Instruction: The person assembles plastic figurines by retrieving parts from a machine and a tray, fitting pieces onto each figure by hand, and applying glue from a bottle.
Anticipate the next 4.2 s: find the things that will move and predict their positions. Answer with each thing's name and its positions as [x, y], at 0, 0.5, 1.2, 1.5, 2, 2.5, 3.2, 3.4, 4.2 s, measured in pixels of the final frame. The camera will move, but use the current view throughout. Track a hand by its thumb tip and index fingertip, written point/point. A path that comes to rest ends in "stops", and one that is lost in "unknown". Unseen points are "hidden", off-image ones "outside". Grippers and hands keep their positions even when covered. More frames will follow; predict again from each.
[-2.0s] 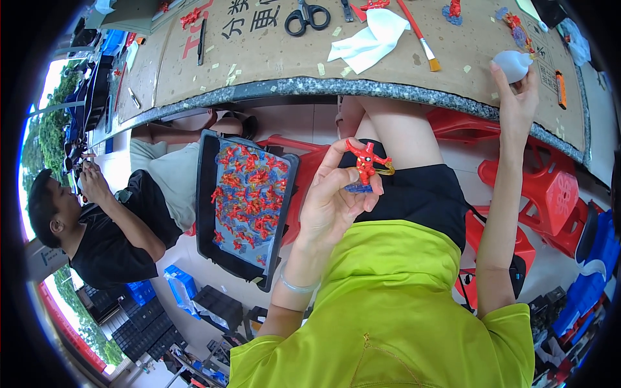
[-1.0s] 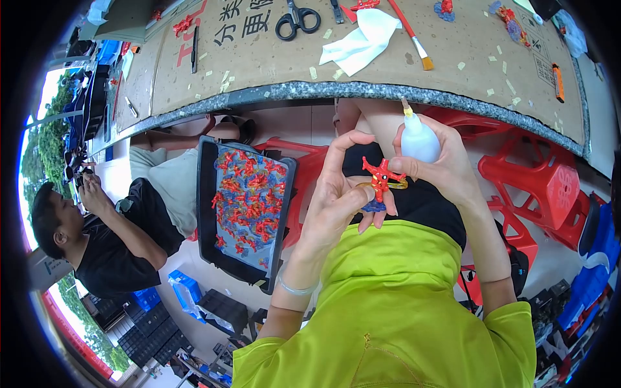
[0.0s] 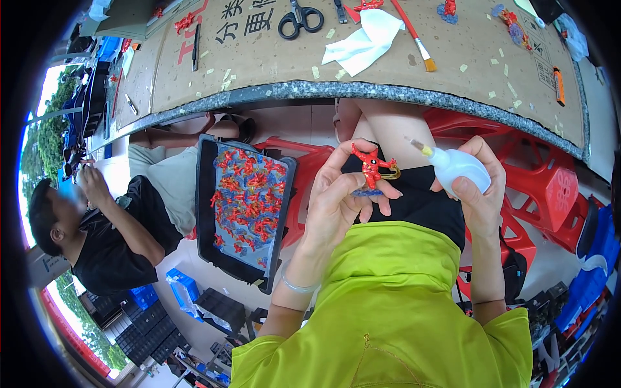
red figurine with blue base and yellow ring: [371, 169] [363, 165] [364, 165] [363, 165] [363, 166] [363, 164] [402, 193] [401, 195] [392, 177]
white plastic glue bottle: [459, 171] [450, 180] [432, 186] [427, 191] [424, 196] [507, 74] [504, 61] stops
left hand: [358, 175]/[369, 144] [365, 176]/[359, 145] [362, 178]/[362, 147] [361, 178]/[360, 148] [362, 179]/[363, 148] [361, 179]/[335, 137] [391, 203]/[379, 163] [394, 207]/[384, 170] [390, 189]/[374, 151]
right hand: [454, 183]/[458, 158] [434, 190]/[446, 166] [414, 194]/[431, 169] [410, 199]/[430, 173] [404, 205]/[428, 178] [498, 77]/[503, 54] [412, 183]/[408, 177] [410, 182]/[405, 180] [412, 180]/[406, 164]

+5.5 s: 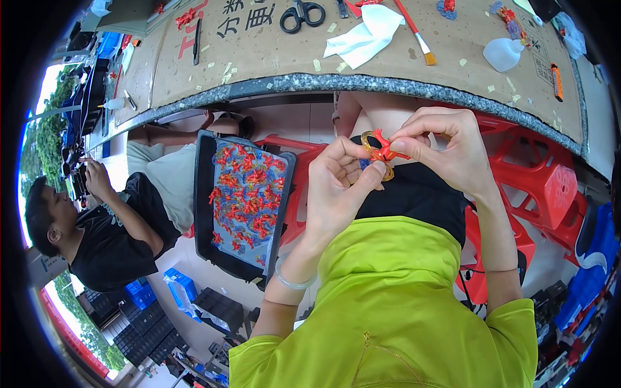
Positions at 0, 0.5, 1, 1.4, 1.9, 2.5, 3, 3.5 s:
red figurine with blue base and yellow ring: [382, 153] [383, 153] [390, 153] [394, 146] [386, 145] [392, 154] [387, 154] [386, 154]
left hand: [382, 164]/[372, 157] [384, 164]/[373, 158] [376, 162]/[377, 151] [385, 169]/[370, 141] [386, 165]/[367, 147] [391, 166]/[381, 156] [383, 164]/[375, 147] [382, 159]/[378, 147]
right hand: [400, 145]/[398, 140] [400, 148]/[400, 142] [402, 136]/[400, 138] [409, 125]/[415, 141] [405, 129]/[407, 131] [404, 139]/[404, 140] [397, 139]/[402, 147] [395, 137]/[399, 147]

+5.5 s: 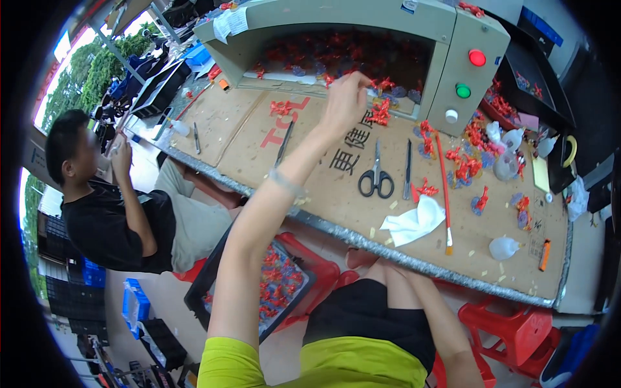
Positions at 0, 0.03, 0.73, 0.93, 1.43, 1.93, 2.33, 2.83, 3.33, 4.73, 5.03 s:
red figurine with blue base and yellow ring: hidden hidden hidden hidden hidden hidden [334, 152] [391, 323] [410, 325] [409, 329] [402, 328]
left hand: [360, 93]/[363, 85] [366, 80]/[368, 72] [390, 49]/[392, 46] [372, 57]/[374, 53] [391, 74]/[396, 58] [354, 53]/[347, 44] [326, 135]/[339, 141] [394, 295]/[402, 299] [406, 325]/[414, 308] [403, 335]/[408, 326] [400, 333]/[410, 319]
right hand: [388, 260]/[394, 245] [391, 257]/[396, 243] [385, 270]/[387, 258] [378, 271]/[378, 259] [397, 292]/[403, 283] [372, 261]/[379, 256] [372, 261]/[376, 256] [411, 344]/[415, 331] [424, 331]/[424, 322] [422, 318]/[416, 324] [431, 313]/[426, 308]

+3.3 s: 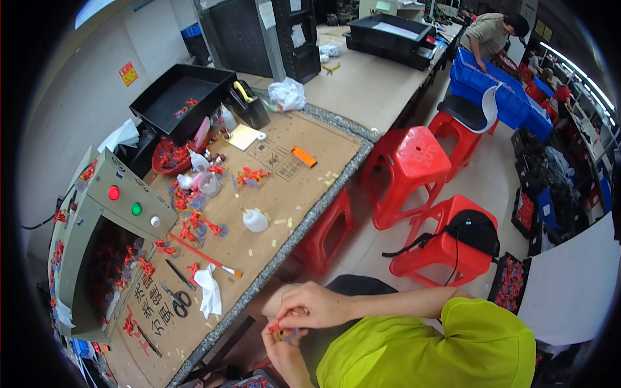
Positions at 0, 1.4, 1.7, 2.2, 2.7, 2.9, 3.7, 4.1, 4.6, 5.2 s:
white plastic glue bottle: [255, 221] [255, 221] [255, 221] [261, 205] [277, 313] [279, 314] [279, 317] [278, 329] [276, 330] [262, 203]
red figurine with blue base and yellow ring: [280, 331] [292, 329] [290, 334] [267, 339] [251, 339] [251, 340] [252, 341] [252, 341] [252, 342] [257, 338]
left hand: [279, 333]/[274, 319] [295, 336]/[286, 331] [294, 337]/[283, 326] [271, 344]/[258, 333] [258, 343]/[242, 331] [257, 343]/[239, 333] [259, 344]/[241, 334] [259, 345]/[241, 335] [258, 346]/[240, 335] [262, 344]/[243, 347]
right hand: [284, 324]/[281, 319] [285, 316]/[293, 320] [282, 307]/[282, 308] [254, 216]/[253, 195] [277, 318]/[279, 306] [280, 321]/[278, 309] [281, 326]/[276, 311] [282, 338]/[271, 319] [283, 338]/[270, 320] [259, 213]/[255, 194]

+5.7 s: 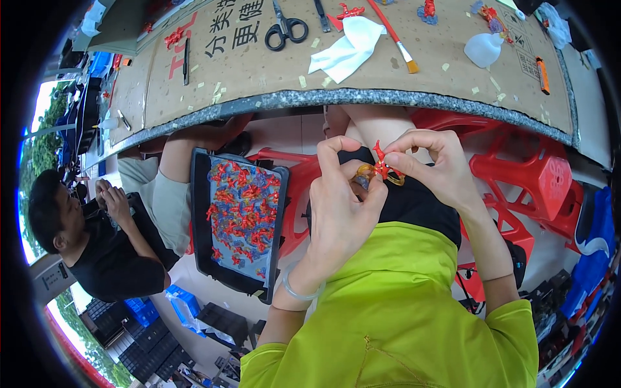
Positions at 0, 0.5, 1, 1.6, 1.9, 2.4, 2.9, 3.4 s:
red figurine with blue base and yellow ring: [381, 169] [387, 180] [387, 176] [388, 165] [381, 158] [384, 164] [384, 165] [376, 159]
left hand: [375, 176]/[352, 147] [384, 188]/[362, 160] [380, 183]/[365, 156] [380, 174]/[363, 149] [377, 169]/[348, 148] [381, 175]/[362, 144] [378, 175]/[372, 141] [374, 173]/[355, 146]
right hand: [391, 158]/[387, 156] [396, 173]/[393, 169] [396, 168]/[396, 165] [406, 138]/[399, 146] [412, 149]/[404, 146] [394, 152]/[389, 149] [393, 151]/[389, 149] [414, 47]/[417, 42]

